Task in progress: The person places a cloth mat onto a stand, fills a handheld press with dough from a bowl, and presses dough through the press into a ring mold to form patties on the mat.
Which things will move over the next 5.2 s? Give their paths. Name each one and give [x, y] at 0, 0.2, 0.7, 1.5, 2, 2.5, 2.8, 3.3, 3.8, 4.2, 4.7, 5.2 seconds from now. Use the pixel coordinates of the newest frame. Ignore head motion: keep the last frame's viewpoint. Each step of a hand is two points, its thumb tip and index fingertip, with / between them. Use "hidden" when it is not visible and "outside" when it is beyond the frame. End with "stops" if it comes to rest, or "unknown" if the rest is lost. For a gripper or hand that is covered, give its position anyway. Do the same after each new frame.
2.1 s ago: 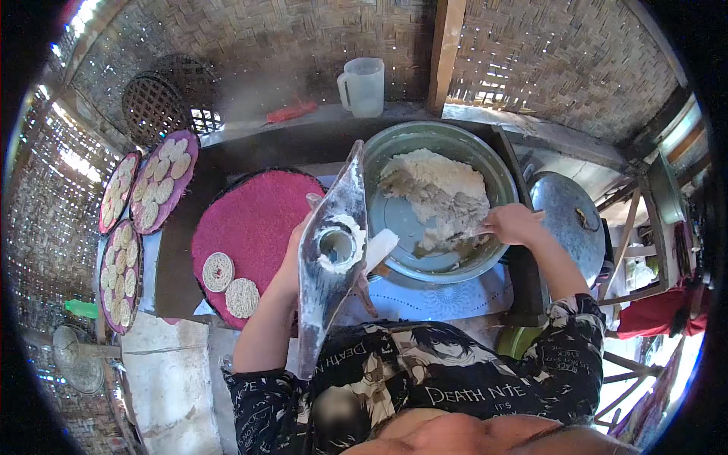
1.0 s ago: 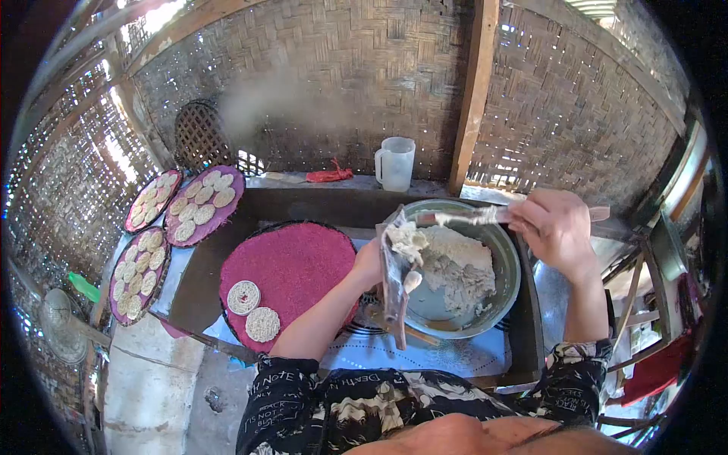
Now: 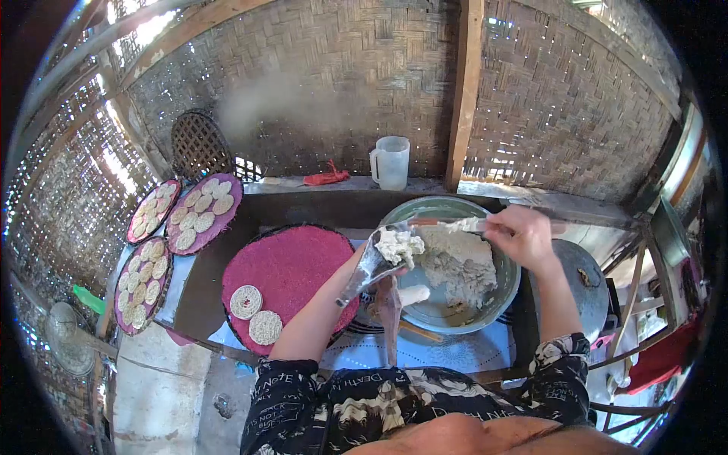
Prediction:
dough press barrel with dark wooden handles: [383, 253] [375, 245] [397, 266] [393, 256] [405, 265] [413, 240] [411, 239] [403, 234] [370, 222] [306, 255] [249, 321] [216, 306]
wooden press plunger with white piston: [392, 300] [389, 295] [395, 312] [395, 300] [388, 308] [426, 284] [426, 277] [418, 281] [399, 273] [386, 312] [293, 302] [198, 307]
wooden spatula: [478, 225] [469, 243] [475, 234] [475, 233] [482, 238] [460, 241] [465, 263] [457, 268] [475, 261] [477, 291] stops
left hand: [403, 270]/[410, 238] [399, 256]/[403, 235] [409, 270]/[404, 258] [402, 259]/[397, 246] [412, 264]/[404, 257] [408, 226]/[423, 223] [405, 229]/[414, 226] [400, 227]/[408, 224] [390, 219]/[389, 204] [335, 287]/[338, 263] [275, 339]/[267, 308] [231, 317]/[221, 294]
right hand: [489, 235]/[494, 226] [483, 253]/[487, 238] [453, 259]/[452, 254] [479, 243]/[484, 236] [471, 252]/[472, 244] [464, 255]/[461, 251] [462, 265]/[471, 257] [461, 278]/[469, 269] [486, 275]/[489, 267] [440, 301]/[375, 312] [289, 333]/[296, 249] [216, 346]/[191, 300]

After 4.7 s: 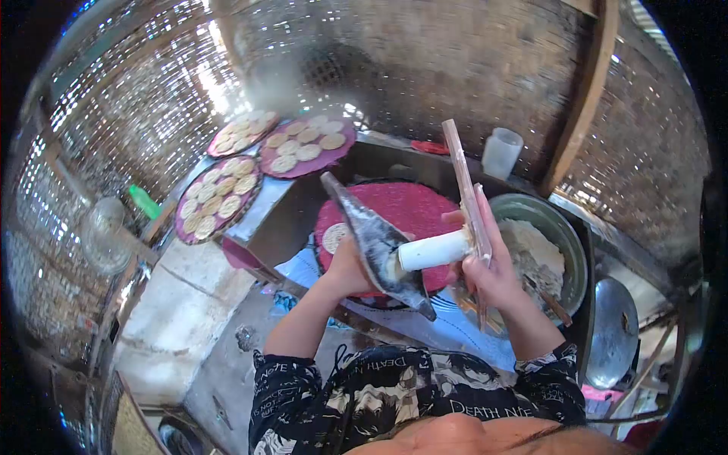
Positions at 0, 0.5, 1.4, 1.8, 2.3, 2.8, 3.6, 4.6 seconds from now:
dough press barrel with dark wooden handles: [379, 253] [330, 231] [331, 210] [324, 213] [314, 194] [283, 229] [282, 222] [318, 193]
wooden press plunger with white piston: [469, 239] [331, 224] [347, 190] [335, 198] [334, 181] [267, 223] [264, 218] [336, 177]
white ring mold: [338, 238] [338, 238] [338, 238] [338, 238] [338, 238] [343, 240] [345, 205] [344, 210]
left hand: [403, 278]/[403, 245] [346, 247]/[344, 220] [283, 147]/[299, 151] [276, 163]/[288, 171] [275, 165]/[306, 152] [294, 213]/[295, 205] [283, 218]/[287, 213] [267, 132]/[296, 126]
right hand: [466, 266]/[476, 193] [331, 271]/[328, 214] [372, 209]/[370, 229] [355, 219]/[364, 231] [342, 205]/[344, 211] [356, 225]/[365, 226] [359, 196]/[366, 197] [366, 180]/[352, 213]

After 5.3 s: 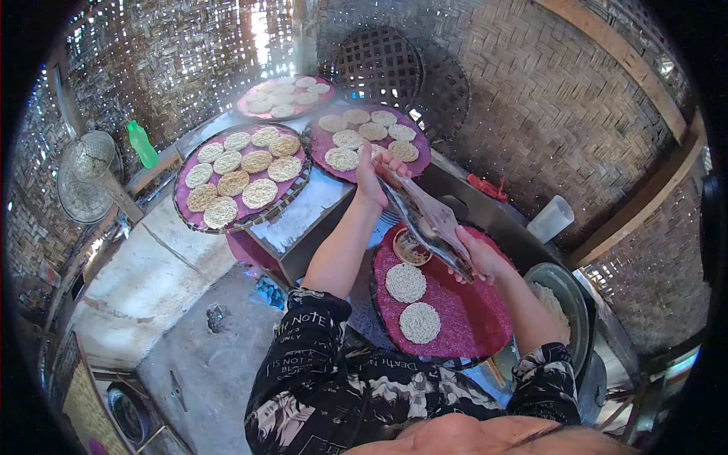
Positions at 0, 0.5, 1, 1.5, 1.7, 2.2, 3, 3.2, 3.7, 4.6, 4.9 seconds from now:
dough press barrel with dark wooden handles: [419, 231] [435, 231] [427, 234] [421, 215] [373, 222] [333, 248] [346, 261] [350, 271] [529, 337] [600, 336] [576, 321]
wooden press plunger with white piston: [437, 220] [450, 222] [439, 226] [437, 210] [385, 218] [345, 241] [354, 252] [359, 261] [552, 337] [608, 337] [593, 326]
white ring mold: [413, 246] [413, 246] [413, 246] [413, 246] [416, 246] [415, 244] [464, 320] [461, 325] stops
left hand: [364, 141]/[382, 163] [376, 152]/[399, 171] [363, 150]/[391, 163] [433, 227]/[429, 208] [397, 229]/[392, 215] [365, 248]/[353, 244] [364, 250]/[363, 243] [365, 257]/[367, 249] [526, 349]/[527, 339] [605, 346]/[611, 332] [580, 332]/[587, 316]
right hand: [459, 228]/[447, 257] [473, 236]/[471, 261] [459, 238]/[459, 258] [470, 228]/[455, 224] [435, 238]/[435, 237] [436, 240]/[440, 241] [487, 316]/[490, 316] [482, 324]/[487, 323] [551, 342]/[585, 299] [620, 350]/[623, 342] [548, 371]/[550, 363]

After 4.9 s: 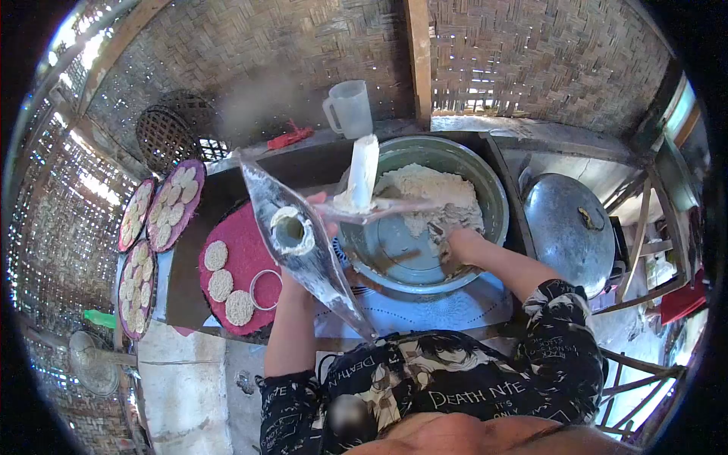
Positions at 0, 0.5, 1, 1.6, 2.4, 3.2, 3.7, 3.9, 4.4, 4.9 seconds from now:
dough press barrel with dark wooden handles: [289, 231] [289, 237] [291, 232] [318, 224] [390, 206] [362, 182] [384, 191] [359, 181] [384, 189] [359, 181]
wooden press plunger with white piston: [359, 202] [351, 230] [350, 234] [365, 241] hidden [396, 223] [410, 231] [392, 225] [408, 229] [391, 228]
wooden spatula: [444, 239] [464, 196] [471, 229] [488, 243] [488, 191] [455, 137] [449, 144] [453, 125] [449, 145] [451, 127]
left hand: [334, 227]/[316, 207] [330, 229]/[308, 205] [322, 228]/[311, 212] [344, 231]/[335, 217] [399, 217]/[384, 175] [365, 180]/[368, 168] [395, 188]/[381, 167] [358, 173]/[367, 165] [393, 193]/[378, 171] [354, 171]/[369, 165]
right hand: [454, 254]/[453, 243] [482, 201]/[478, 196] [479, 224]/[467, 220] [501, 247]/[493, 245] [524, 200]/[510, 198] [488, 145]/[483, 133] [430, 179]/[429, 174] [481, 129]/[485, 118] [446, 163]/[446, 159] [468, 134]/[471, 123]

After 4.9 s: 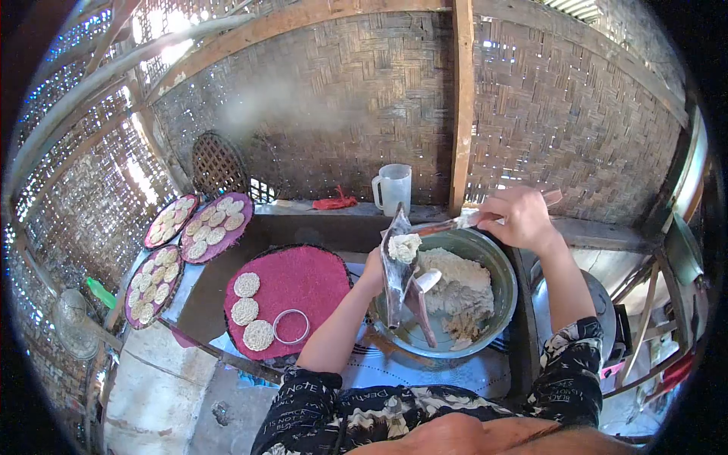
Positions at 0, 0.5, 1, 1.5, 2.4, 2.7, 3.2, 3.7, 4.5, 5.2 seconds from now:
dough press barrel with dark wooden handles: [398, 250] [409, 260] [405, 251] [382, 239] [329, 238] [284, 262] [274, 322] [271, 321] [238, 312] [261, 311]
wooden press plunger with white piston: [416, 293] [422, 296] [422, 287] [408, 279] [378, 271] [359, 305] [313, 316] [264, 318] [252, 285] [272, 290]
wooden spatula: [478, 217] [467, 228] [470, 224] [457, 215] [479, 265] [473, 320] [473, 320] [473, 320] hidden hidden
left hand: [396, 241]/[408, 240] [415, 259]/[408, 243] [409, 255]/[401, 243] [381, 239]/[386, 234] [352, 244]/[348, 232] [310, 280]/[313, 268] [296, 345]/[293, 316] [287, 341]/[281, 318] [200, 274]/[203, 215] [211, 259]/[229, 253]
right hand: [490, 222]/[493, 214] [455, 246]/[457, 240] [475, 235]/[483, 227] [470, 231]/[472, 225] [485, 273]/[492, 272] [420, 301]/[359, 321] [303, 337]/[323, 268] [272, 359]/[260, 305] [288, 294]/[292, 326] [295, 300]/[305, 319]

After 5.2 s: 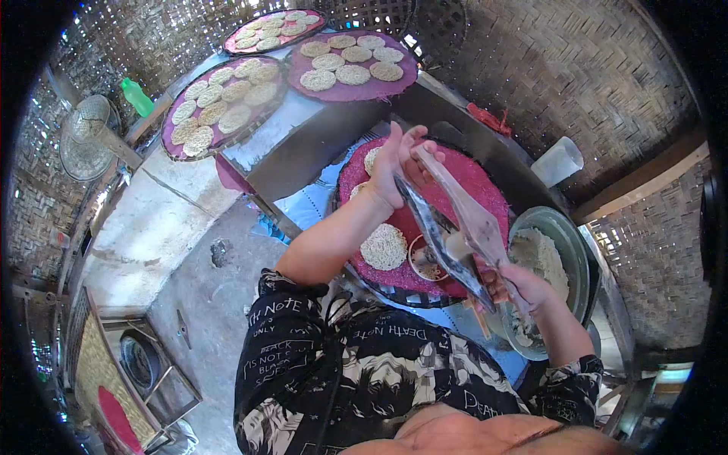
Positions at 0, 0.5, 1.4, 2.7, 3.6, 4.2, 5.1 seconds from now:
dough press barrel with dark wooden handles: [441, 245] [460, 243] [473, 207] [322, 206] [413, 180] [437, 204] [436, 203]
wooden press plunger with white piston: [475, 230] [486, 230] [502, 200] [302, 194] [448, 175] [457, 189] [449, 192]
white ring mold: [431, 257] [431, 257] [431, 257] [424, 209] [417, 211] stops
left hand: [387, 122]/[422, 131] [408, 132]/[432, 145] [464, 219]/[477, 187] [333, 207]/[333, 188] [419, 194]/[421, 148] [374, 108]/[407, 113] [365, 111]/[398, 120]
right hand: [501, 264]/[474, 273] [509, 271]/[490, 258] [514, 261]/[510, 224] [447, 203]/[451, 204] [471, 213]/[432, 232] [488, 208]/[471, 239] [477, 217]/[475, 242]

